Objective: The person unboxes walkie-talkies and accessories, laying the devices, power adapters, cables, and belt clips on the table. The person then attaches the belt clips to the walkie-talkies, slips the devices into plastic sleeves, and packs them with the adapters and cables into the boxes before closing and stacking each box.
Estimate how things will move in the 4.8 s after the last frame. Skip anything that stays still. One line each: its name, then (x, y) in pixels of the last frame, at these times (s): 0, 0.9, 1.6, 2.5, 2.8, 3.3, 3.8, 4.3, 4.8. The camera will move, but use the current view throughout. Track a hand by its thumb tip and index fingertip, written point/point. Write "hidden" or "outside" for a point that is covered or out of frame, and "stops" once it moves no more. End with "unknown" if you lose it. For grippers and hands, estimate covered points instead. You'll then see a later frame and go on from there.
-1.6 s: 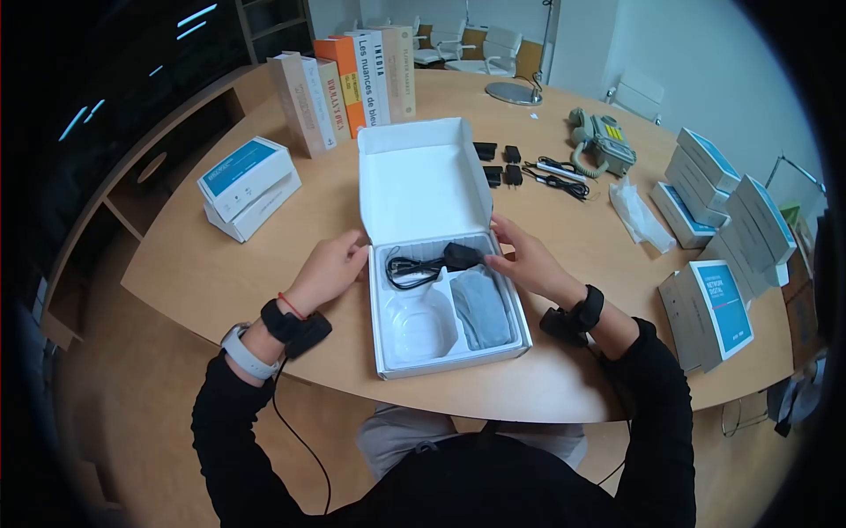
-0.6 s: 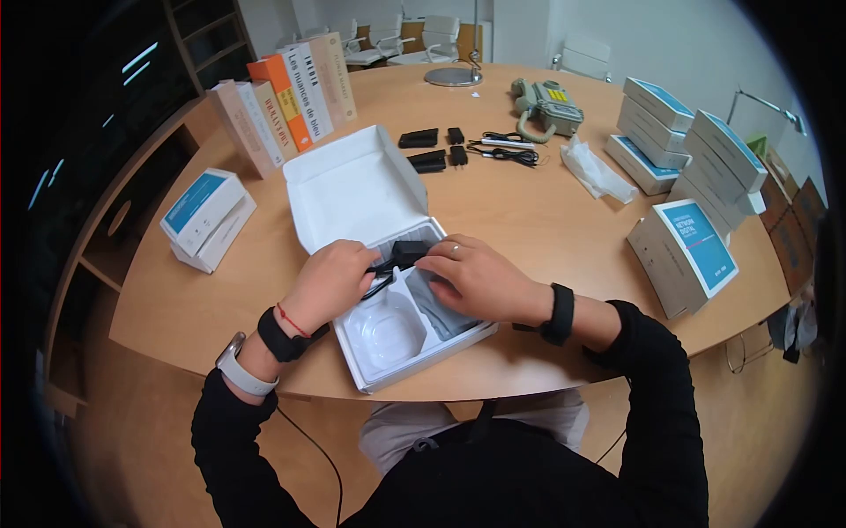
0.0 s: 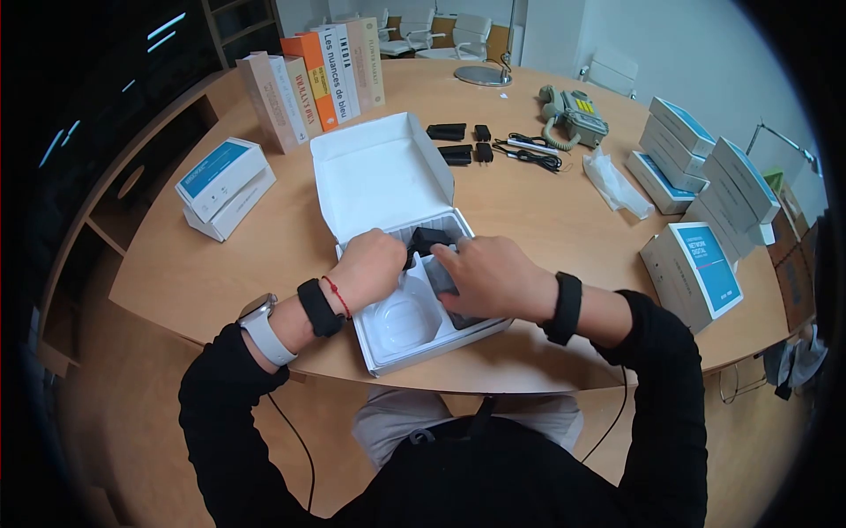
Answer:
black walkie-talkie: hidden (456, 264) (449, 230) (393, 246) (375, 252) (410, 237) (412, 221) (431, 204) (435, 203)
translucent plastic sleeve: (443, 281) (456, 253) (441, 219) (386, 207) (483, 141) (615, 168) (611, 158) (617, 173) (617, 173)
left hand: (391, 278)/(386, 262) (406, 262)/(409, 238) (432, 207)/(426, 183) (352, 191)/(406, 193) (375, 212)/(386, 224) (430, 247)/(434, 179) (427, 230)/(433, 171) (437, 223)/(445, 166) (450, 228)/(457, 149)
right hand: (448, 295)/(446, 258) (466, 237)/(472, 226) (453, 189)/(447, 176) (376, 129)/(387, 129) (573, 82)/(570, 83) (627, 141)/(627, 138) (620, 180)/(616, 181) (468, 196)/(464, 168) (438, 179)/(445, 168)

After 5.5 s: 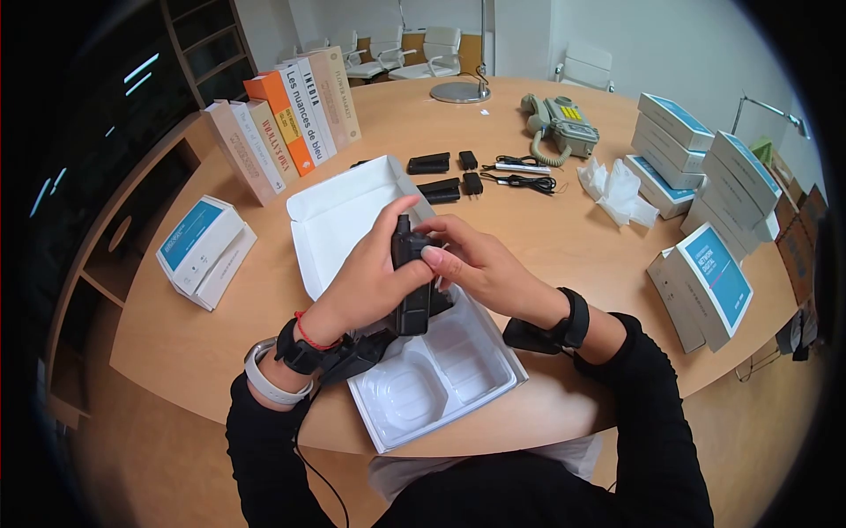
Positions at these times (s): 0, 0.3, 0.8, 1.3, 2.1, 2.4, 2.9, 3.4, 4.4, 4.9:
black walkie-talkie: (412, 277) (407, 276) (426, 335) (438, 336) (475, 303) (474, 294) (441, 312) (449, 311) (463, 262) (465, 259)
black belt clip with back plate: (436, 264) (432, 262) (452, 336) (462, 337) (491, 306) (493, 300) (463, 312) (468, 311) (472, 263) (468, 253)
left hand: (430, 266)/(414, 204) (408, 238)/(412, 202) (425, 286)/(428, 261) (458, 360)/(432, 274) (401, 356)/(404, 292) (401, 346)/(409, 319) (445, 359)/(418, 263) (474, 334)/(459, 257) (467, 245)/(448, 234) (480, 290)/(446, 216)
right hand: (424, 258)/(417, 231) (416, 285)/(418, 230) (438, 304)/(438, 291) (438, 299)/(449, 289) (467, 278)/(481, 256) (468, 264)/(475, 246) (456, 286)/(464, 265) (454, 273)/(469, 256) (500, 295)/(472, 245) (500, 287)/(471, 246)

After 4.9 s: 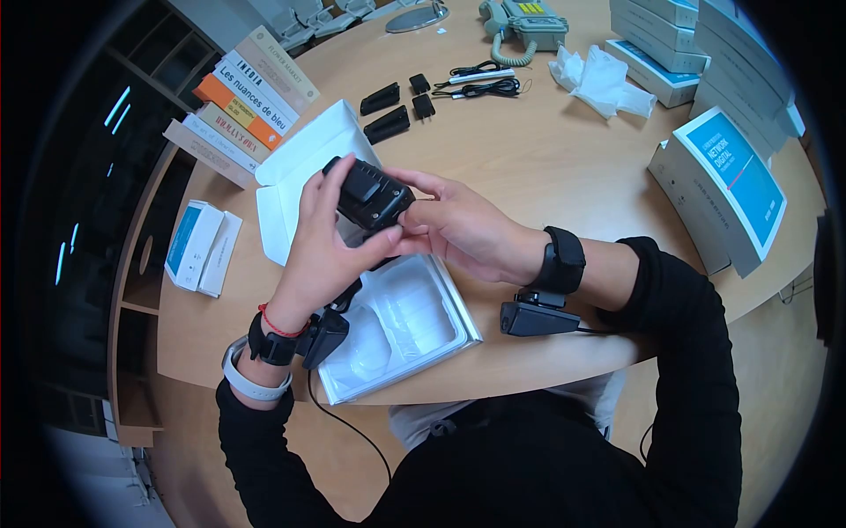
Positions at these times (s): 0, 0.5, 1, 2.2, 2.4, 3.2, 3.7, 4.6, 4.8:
black walkie-talkie: (366, 197) (374, 207) (377, 211) (367, 207) (373, 185) (407, 162) (413, 168) (429, 178) (428, 179)
black belt clip with back plate: (369, 189) (376, 202) (379, 206) (365, 199) (370, 163) (430, 165) (436, 174) (443, 192) (443, 194)
left hand: (387, 226)/(340, 158) (396, 240)/(364, 172) (396, 242)/(364, 179) (386, 248)/(361, 155) (395, 230)/(344, 144) (413, 231)/(381, 138) (404, 223)/(392, 149) (417, 230)/(413, 166) (416, 229)/(416, 163)
right hand: (405, 218)/(383, 179) (407, 225)/(382, 188) (405, 231)/(384, 190) (386, 187)/(366, 192) (395, 165)/(372, 183) (425, 119)/(387, 159) (438, 118)/(400, 152) (433, 134)/(411, 170) (433, 135)/(413, 171)

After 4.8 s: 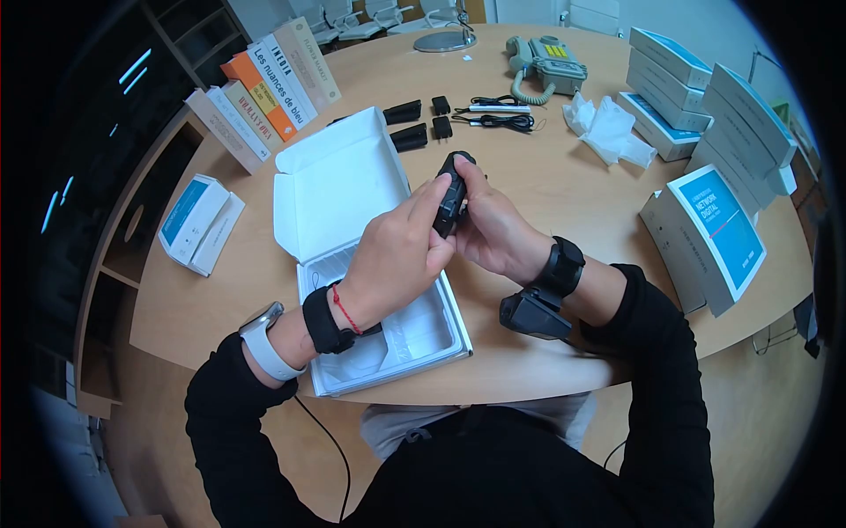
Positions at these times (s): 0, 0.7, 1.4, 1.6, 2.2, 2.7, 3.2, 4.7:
black walkie-talkie: (451, 194) (441, 185) (430, 180) (426, 177) (426, 178) (425, 188) (423, 179) (257, 229)
black belt clip with back plate: (461, 210) (458, 197) (450, 190) (446, 189) (444, 191) (443, 200) (446, 191) (446, 158)
left hand: (434, 236)/(445, 178) (422, 232)/(431, 171) (406, 228)/(419, 164) (404, 225)/(414, 161) (400, 229)/(410, 161) (404, 237)/(410, 173) (410, 232)/(420, 164) (247, 208)/(267, 209)
right hand: (460, 156)/(435, 184) (468, 149)/(427, 175) (466, 150)/(438, 184) (460, 147)/(445, 170) (454, 152)/(447, 161) (452, 165)/(445, 174) (457, 151)/(443, 158) (448, 136)/(465, 130)

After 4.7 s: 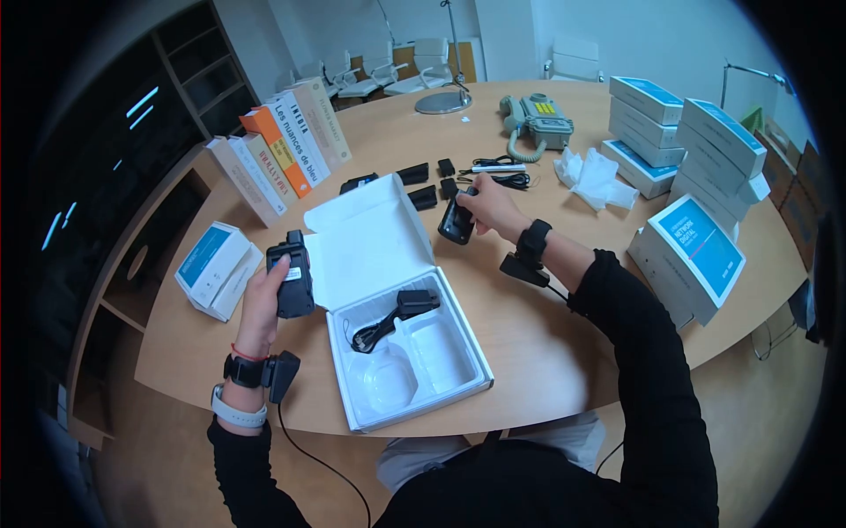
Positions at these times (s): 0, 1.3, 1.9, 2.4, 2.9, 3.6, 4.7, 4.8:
coiled black cable: (373, 333) (373, 333) (373, 333) (373, 333) (373, 333) (391, 315) (514, 205) (520, 213)
black power adapter: (416, 302) (416, 302) (416, 302) (416, 302) (416, 302) (403, 304) (565, 159) (578, 149)
left hand: (284, 257)/(300, 260) (342, 227)/(354, 230) (335, 230)/(348, 234) (340, 240)/(347, 226) (301, 264)/(309, 255) (370, 331)/(372, 323) (486, 214)/(485, 213) (497, 209)/(500, 209)
right hand: (460, 198)/(473, 191) (426, 233)/(419, 223) (417, 231)/(416, 224) (433, 228)/(419, 205) (430, 287)/(421, 275) (420, 307)/(407, 297) (561, 149)/(565, 143) (572, 142)/(574, 136)

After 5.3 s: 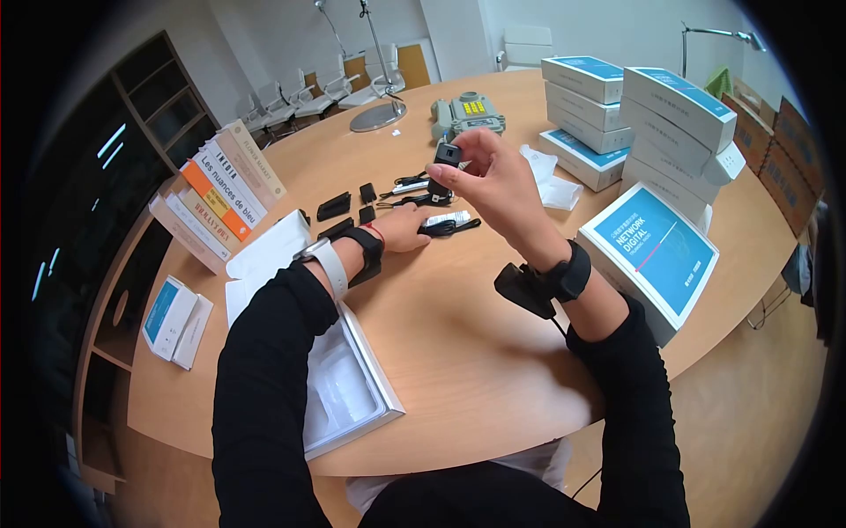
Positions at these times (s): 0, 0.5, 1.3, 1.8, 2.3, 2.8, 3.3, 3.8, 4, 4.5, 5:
white cardboard box with teal lid label: (324, 350) (324, 350) (324, 350) (316, 334) (315, 332) (327, 369) (342, 391) (311, 351) (305, 326) (289, 353) (266, 349)
coiled black cable: (448, 226) (445, 219) (424, 231) stops
black power adapter: (446, 161) (437, 171) (366, 264) (350, 264) (350, 264) (350, 264) (350, 264) (350, 264) hidden hidden hidden
left hand: (428, 240)/(434, 214) (433, 232)/(432, 215) (223, 348)/(218, 359) (230, 328)/(243, 342) (240, 336)/(238, 310) (243, 400)/(224, 356) (278, 458)/(267, 426) (238, 408)/(227, 379) (215, 376)/(230, 360) (188, 387)/(204, 353) (186, 383)/(161, 346)
right hand: (432, 170)/(449, 154) (424, 185)/(445, 171) (357, 256)/(378, 254) (351, 253)/(373, 242) (317, 267)/(314, 254) (347, 346)/(331, 312) (394, 415)/(350, 370) (336, 360)/(328, 323) (306, 352)/(306, 304) (291, 324)/(293, 292) (286, 330)/(283, 293)

